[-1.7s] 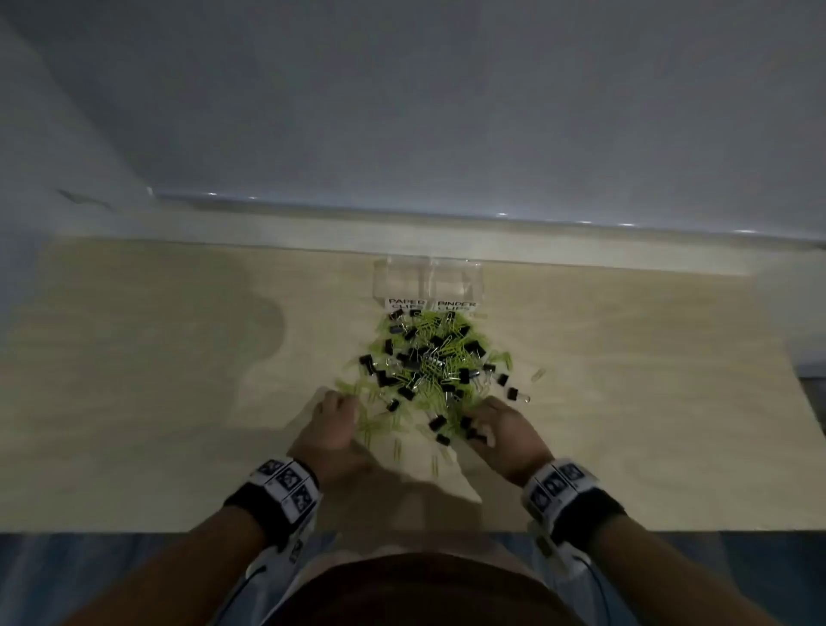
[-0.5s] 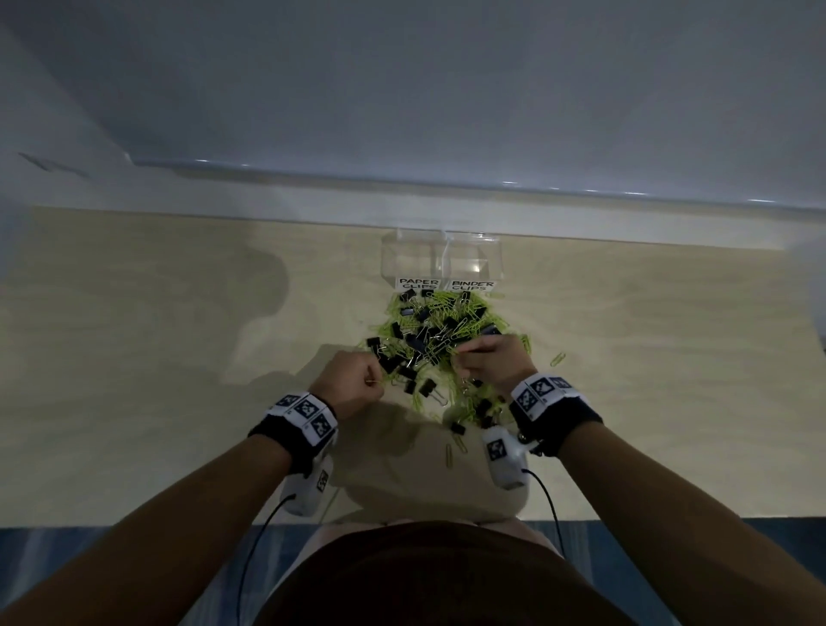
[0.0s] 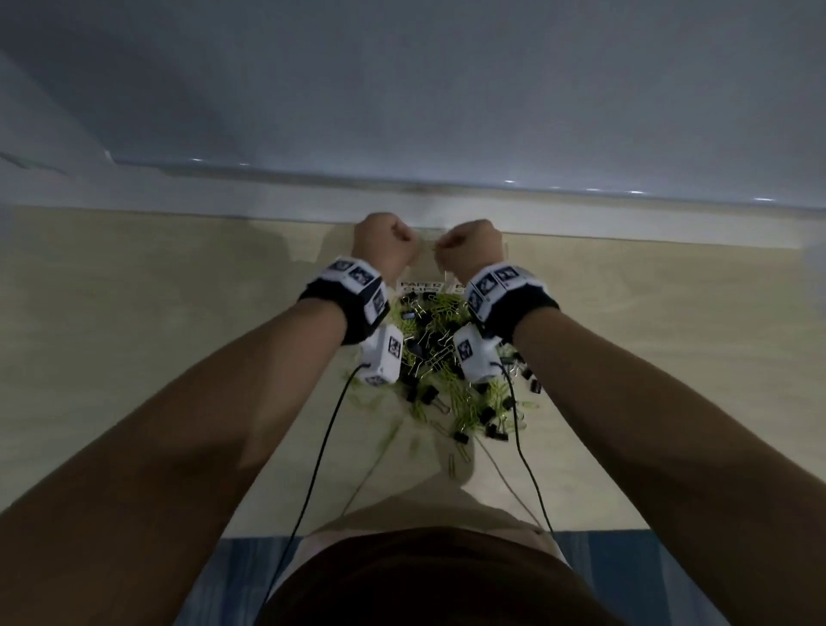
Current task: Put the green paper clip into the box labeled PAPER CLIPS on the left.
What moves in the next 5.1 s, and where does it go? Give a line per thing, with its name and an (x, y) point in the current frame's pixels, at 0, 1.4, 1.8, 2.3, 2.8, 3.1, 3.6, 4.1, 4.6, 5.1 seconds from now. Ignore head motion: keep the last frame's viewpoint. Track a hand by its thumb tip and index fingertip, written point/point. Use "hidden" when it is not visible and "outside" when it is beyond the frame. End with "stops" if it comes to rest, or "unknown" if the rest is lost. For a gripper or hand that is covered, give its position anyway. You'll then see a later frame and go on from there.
left hand: (414, 242)/(412, 243) (423, 340)/(403, 314) (408, 341)/(410, 334) (393, 306)/(394, 296) (409, 261)/(418, 254) (407, 260)/(412, 251) (409, 241)/(421, 239) (437, 328)/(440, 309) (446, 350)/(432, 329) (432, 352)/(426, 353)
right hand: (440, 251)/(435, 248) (445, 319)/(444, 308) (452, 344)/(456, 336) (469, 291)/(471, 292) (442, 247)/(440, 239) (435, 270)/(432, 266) (525, 335)/(523, 334) (500, 309)/(488, 299) (468, 341)/(458, 318) (485, 339)/(482, 339)

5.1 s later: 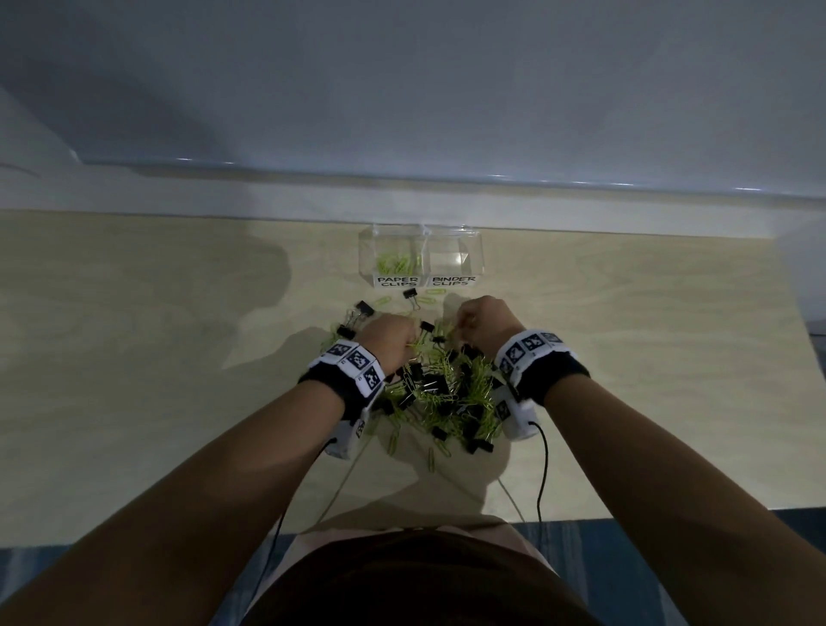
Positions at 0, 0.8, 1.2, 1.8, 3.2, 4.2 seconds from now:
black binder clip: hidden hidden (364, 308) (292, 307) (267, 301) (267, 301)
left hand: (410, 347)/(404, 349) (385, 249)/(391, 235) (399, 353)/(392, 345) (358, 318)/(366, 295) (342, 369)/(341, 365) (378, 263)/(383, 252)
right hand: (463, 333)/(459, 333) (416, 251)/(410, 244) (427, 332)/(417, 320) (434, 319)/(410, 305) (422, 349)/(421, 347) (421, 274)/(407, 263)

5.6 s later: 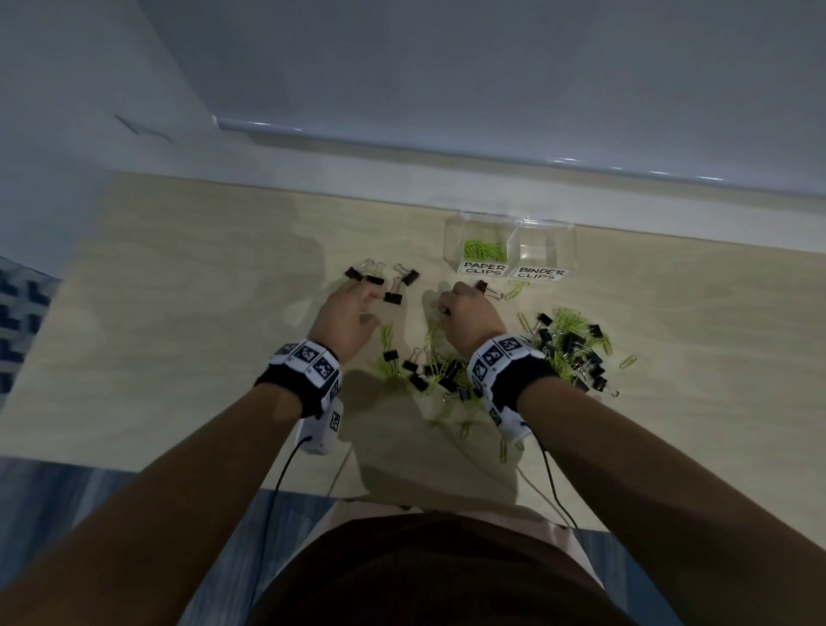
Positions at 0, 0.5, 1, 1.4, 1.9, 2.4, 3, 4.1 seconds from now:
black binder clip: (410, 276) (410, 276) (440, 266) stops
black binder clip: (392, 298) (392, 298) (432, 293) stops
black binder clip: (374, 280) (374, 279) (380, 296) (384, 311) (408, 315) (368, 285) stops
left hand: (376, 316)/(381, 297) (390, 336)/(400, 318) (381, 326)/(385, 319) (389, 322)/(381, 291) (412, 327)/(409, 292) (382, 346)/(402, 342) (387, 327)/(388, 321) (408, 359)/(417, 342)
right hand: (451, 314)/(442, 307) (449, 310)/(422, 297) (453, 303)/(430, 286) (395, 324)/(389, 311) (430, 324)/(431, 318) (457, 352)/(447, 346) (453, 376)/(456, 371) (465, 387)/(457, 363)

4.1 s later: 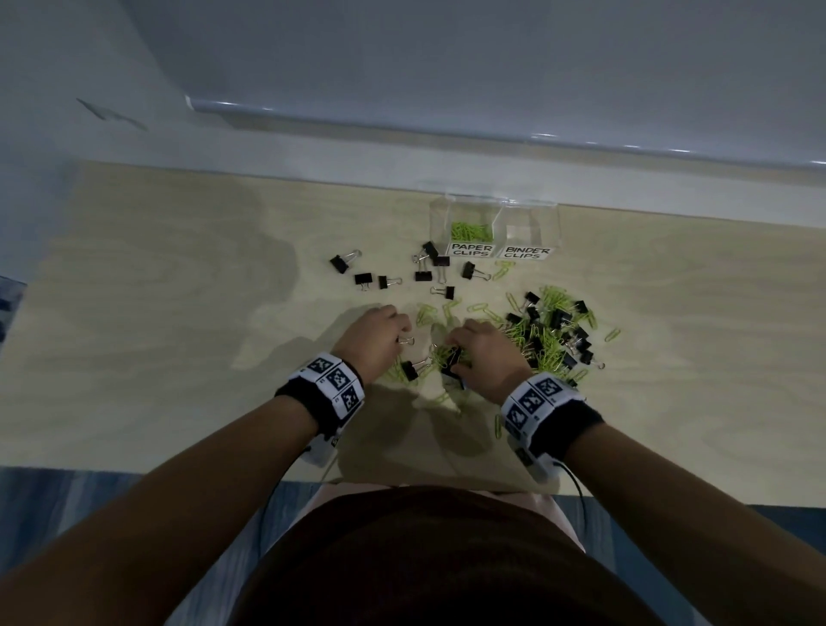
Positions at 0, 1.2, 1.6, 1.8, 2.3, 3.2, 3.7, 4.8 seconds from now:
black binder clip: (409, 370) (375, 287) (354, 287) stops
left hand: (400, 342)/(408, 325) (383, 297)/(391, 277) (398, 385)/(390, 317) (409, 358)/(404, 321) (421, 364)/(410, 309) (442, 332)/(441, 323) (464, 311)/(462, 309) (453, 371)/(453, 310)
right hand: (458, 367)/(449, 344) (462, 291)/(450, 284) (454, 345)/(450, 337) (437, 318)/(434, 307) (514, 305)/(497, 281) (472, 326)/(460, 319) (514, 281)/(516, 276) (507, 317)/(493, 289)

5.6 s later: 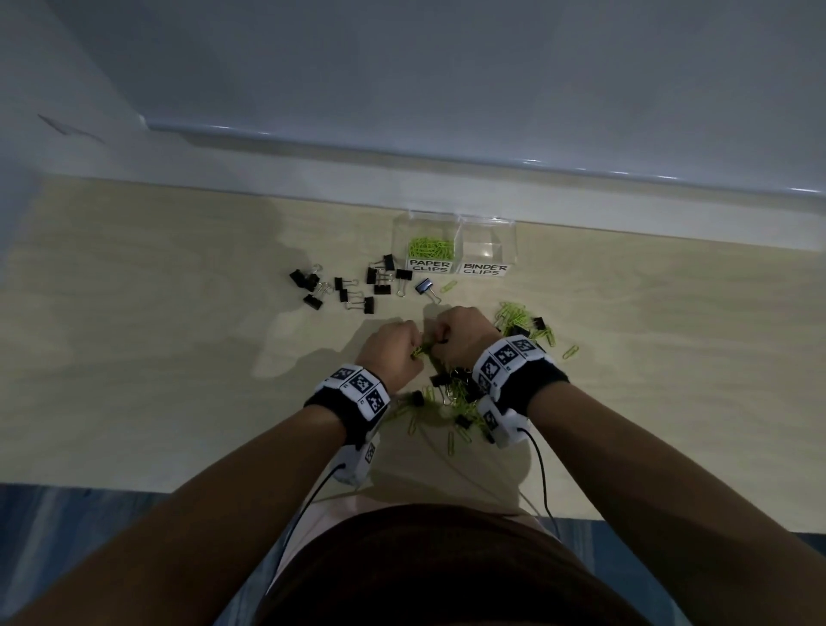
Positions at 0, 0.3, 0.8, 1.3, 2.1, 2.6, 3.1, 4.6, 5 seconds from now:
left hand: (415, 360)/(416, 350) (408, 355)/(407, 349) (438, 231)/(439, 225) (446, 341)/(445, 323) (424, 376)/(413, 329) (418, 352)/(415, 348) (418, 279)/(417, 277) (413, 341)/(417, 324) (444, 395)/(447, 377)
right hand: (437, 348)/(441, 345) (451, 330)/(449, 331) (462, 323)/(459, 324) (476, 315)/(468, 319) (437, 370)/(431, 333) (449, 352)/(440, 347) (460, 282)/(461, 274) (541, 323)/(540, 316) (478, 360)/(451, 346)

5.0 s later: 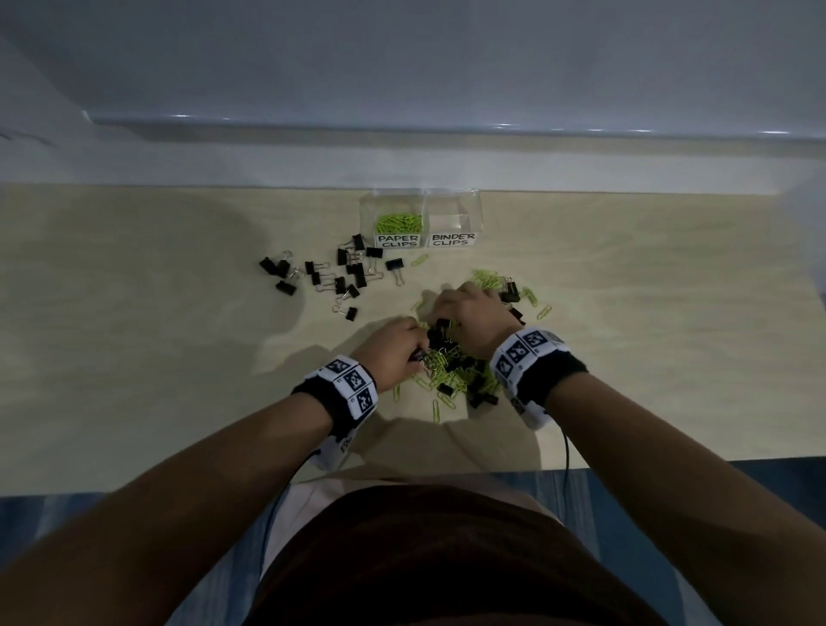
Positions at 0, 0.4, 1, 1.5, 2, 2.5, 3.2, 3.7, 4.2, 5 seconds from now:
bunch of green paper clips: hidden hidden hidden hidden hidden hidden hidden (400, 333) (409, 332) (425, 299)
left hand: (424, 365)/(426, 348) (385, 312)/(382, 302) (444, 323)/(443, 312) (404, 309)/(411, 292) (433, 350)/(441, 342) (425, 353)/(428, 338) (364, 330)/(366, 303) (390, 374)/(368, 338) (413, 388)/(383, 324) (400, 313)/(399, 313)
right hand: (454, 328)/(427, 317) (458, 333)/(442, 326) (495, 320)/(490, 307) (480, 334)/(482, 326) (469, 348)/(476, 345) (464, 349)/(473, 343) (501, 308)/(496, 292) (441, 305)/(420, 275) (414, 364)/(400, 315) (433, 301)/(432, 297)

